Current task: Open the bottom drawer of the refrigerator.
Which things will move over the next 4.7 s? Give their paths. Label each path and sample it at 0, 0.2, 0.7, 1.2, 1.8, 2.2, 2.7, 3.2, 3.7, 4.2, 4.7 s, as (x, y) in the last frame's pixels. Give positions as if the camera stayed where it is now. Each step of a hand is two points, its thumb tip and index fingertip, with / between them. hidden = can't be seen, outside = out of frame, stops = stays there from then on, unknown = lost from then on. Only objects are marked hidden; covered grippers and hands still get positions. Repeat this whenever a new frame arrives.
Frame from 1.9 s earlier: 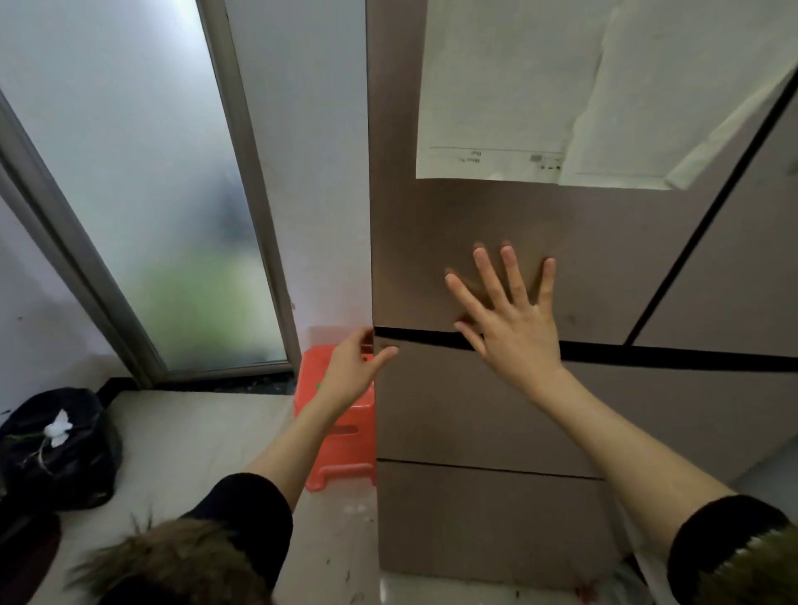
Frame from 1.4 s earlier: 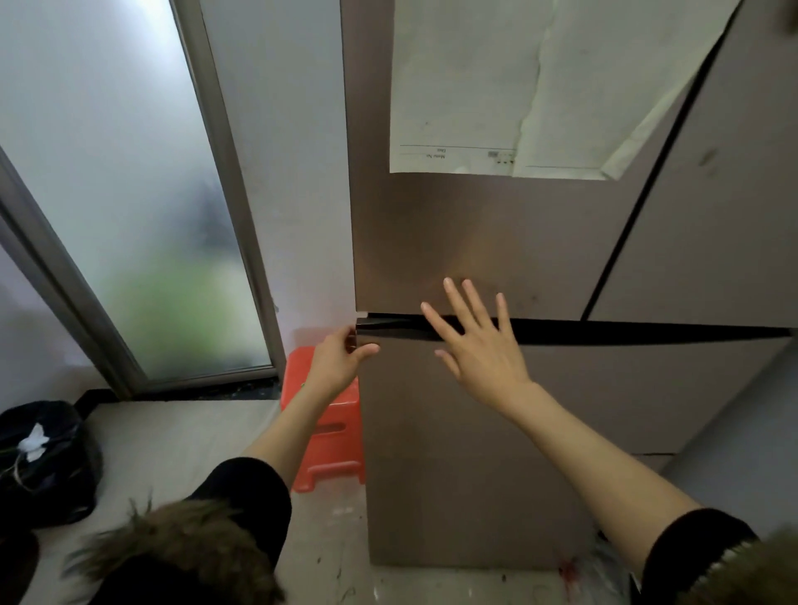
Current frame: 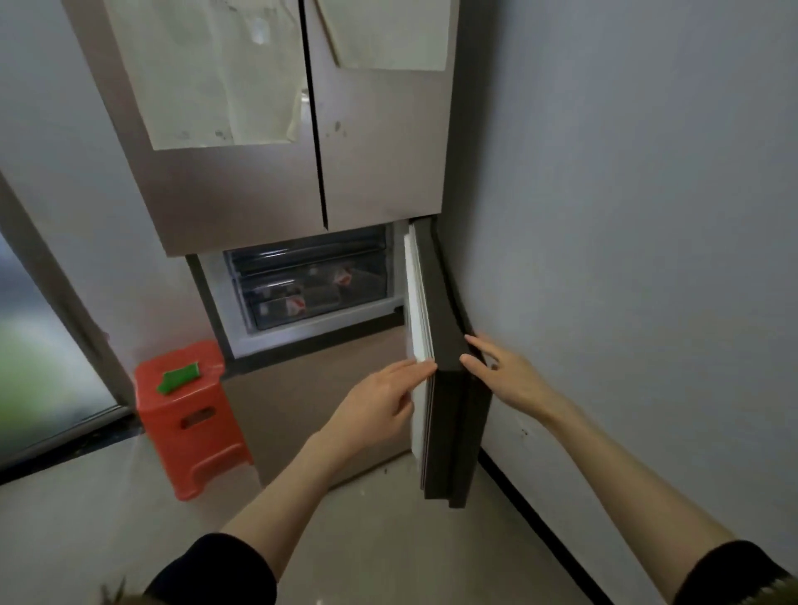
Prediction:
brown refrigerator door with white lining: (436, 355) (475, 350) (504, 327) (514, 316) (522, 335) stops
clear plastic refrigerator drawer: (314, 292) (314, 292) (314, 292) (314, 292) (314, 292) (314, 292) (314, 292) (314, 292) (323, 289) (328, 293) (333, 302)
left hand: (409, 389)/(438, 354) (476, 387)/(490, 343) (565, 375)/(585, 334) (606, 351)/(602, 317) (449, 329)/(439, 295) (339, 309)/(326, 278) (301, 299)/(287, 294) (260, 284)/(276, 285) (258, 282)/(277, 277) (266, 294)/(282, 297) (267, 308)/(285, 315)
right hand: (459, 355)/(460, 330) (526, 354)/(517, 343) (620, 344)/(618, 318) (642, 343)/(662, 301) (478, 324)/(482, 283) (358, 300)/(361, 262) (345, 284)/(354, 274) (376, 263)/(357, 264) (377, 261)/(357, 263) (377, 268)/(364, 269) (387, 278)/(375, 286)

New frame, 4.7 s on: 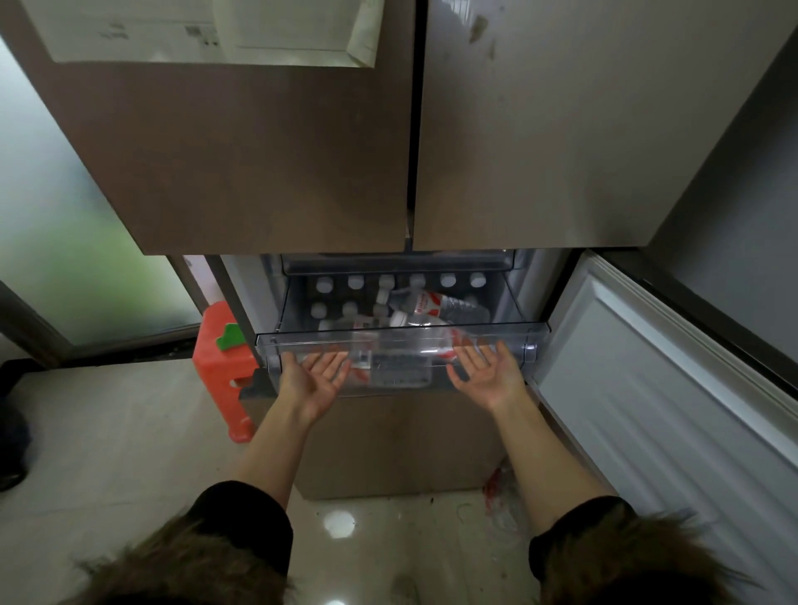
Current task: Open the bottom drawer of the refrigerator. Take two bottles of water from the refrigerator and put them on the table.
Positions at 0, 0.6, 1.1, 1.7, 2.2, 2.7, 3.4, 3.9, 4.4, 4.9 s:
clear plastic refrigerator drawer: (401, 337) (401, 369) stops
water bottle with red label: (362, 327) (362, 327) (362, 327) (362, 327) (362, 327) (362, 327) (371, 362) (369, 344) (350, 322) (363, 326)
water bottle with red label: (436, 306) (436, 306) (436, 306) (436, 306) (436, 306) (429, 338) (433, 343) (435, 335) (443, 326) (440, 330)
left hand: (289, 349)/(321, 353) (274, 400)/(322, 398) (281, 397)/(321, 402) (282, 391)/(325, 397) (336, 359)/(352, 363) (353, 354)/(355, 336) (366, 380)/(360, 353) (355, 344)/(343, 327) (352, 299)/(346, 287) (378, 336)/(363, 297)
right hand: (495, 339)/(470, 340) (512, 384)/(481, 384) (505, 383)/(495, 390) (498, 376)/(491, 378) (490, 341)/(477, 340) (430, 341)/(428, 329) (427, 352)/(430, 336) (433, 353)/(439, 321) (433, 339)/(443, 307) (433, 347)/(442, 311)

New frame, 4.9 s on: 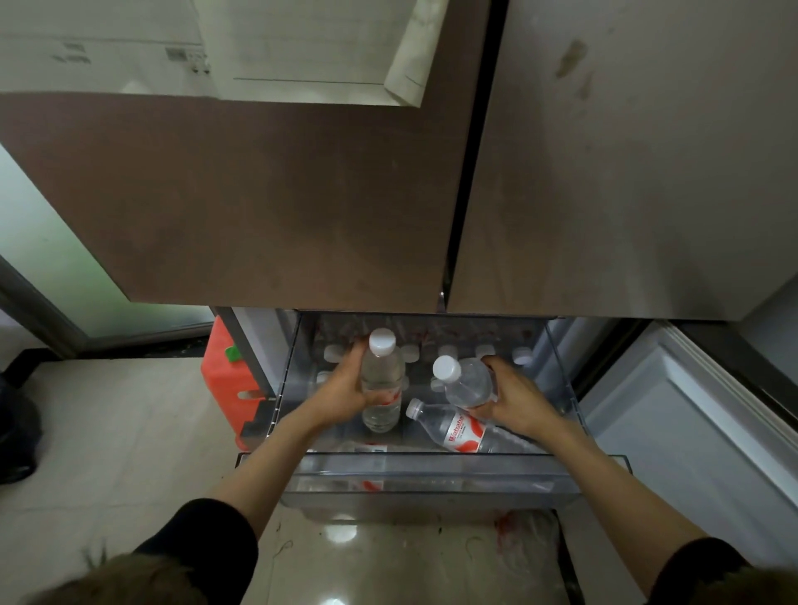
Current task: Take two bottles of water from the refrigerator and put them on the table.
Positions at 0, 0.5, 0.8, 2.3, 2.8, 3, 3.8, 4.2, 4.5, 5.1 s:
water bottle with red label: (382, 384) (363, 401) (297, 402) hidden hidden hidden hidden hidden hidden hidden
water bottle with red label: (469, 384) (454, 382) (412, 397) hidden hidden hidden hidden hidden hidden hidden
left hand: (399, 397)/(383, 345) (383, 417)/(359, 349) (333, 406)/(283, 321) unknown
right hand: (460, 409)/(473, 364) (445, 402)/(461, 352) (394, 402)/(422, 318) unknown

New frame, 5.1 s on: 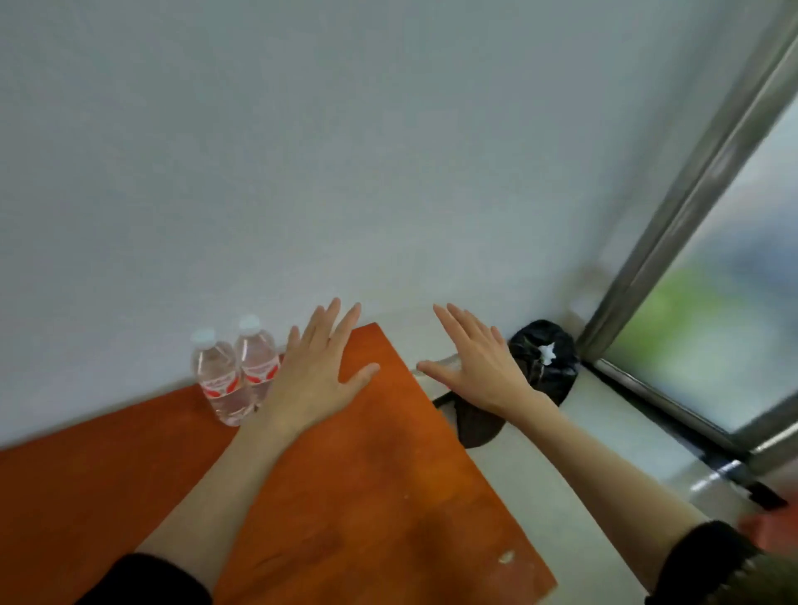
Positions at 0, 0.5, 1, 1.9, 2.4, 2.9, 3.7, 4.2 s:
left hand: (378, 357)/(357, 297) outside unknown
right hand: (417, 357)/(437, 298) outside unknown

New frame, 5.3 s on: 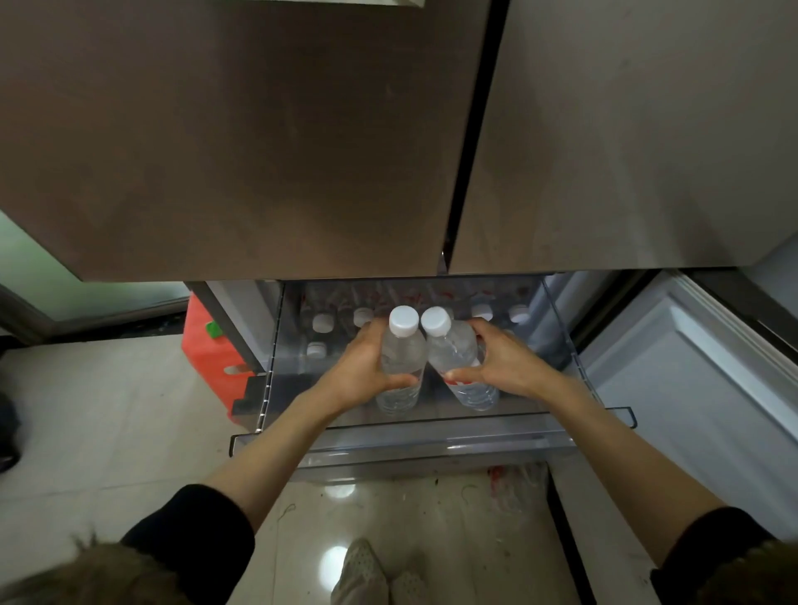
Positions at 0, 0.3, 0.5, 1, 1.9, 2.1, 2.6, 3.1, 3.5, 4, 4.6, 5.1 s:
water bottle with red label: (400, 362) (399, 364) (390, 357) (317, 419) hidden hidden hidden hidden hidden hidden hidden hidden
water bottle with red label: (459, 361) (456, 362) (453, 358) (434, 383) hidden hidden hidden hidden hidden hidden hidden hidden
left hand: (418, 380)/(399, 321) (416, 380)/(394, 324) (409, 379)/(389, 311) (382, 477)/(258, 367) unknown
right hand: (441, 378)/(454, 329) (438, 378)/(459, 335) (431, 378)/(456, 328) (398, 415)/(433, 298) unknown

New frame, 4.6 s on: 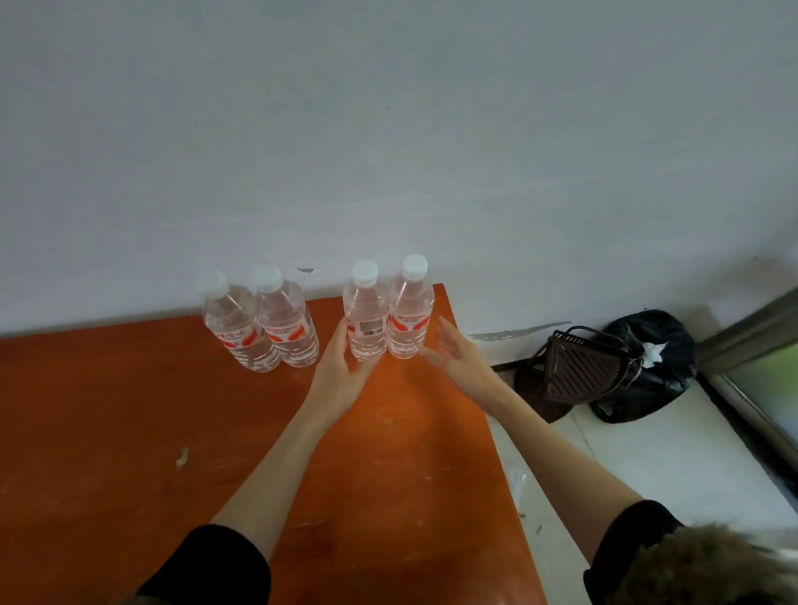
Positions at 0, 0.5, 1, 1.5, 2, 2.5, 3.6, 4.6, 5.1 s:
left hand: (389, 352)/(356, 307) (585, 511)/(573, 426) unknown
right hand: (414, 345)/(433, 311) (634, 534)/(668, 459) unknown

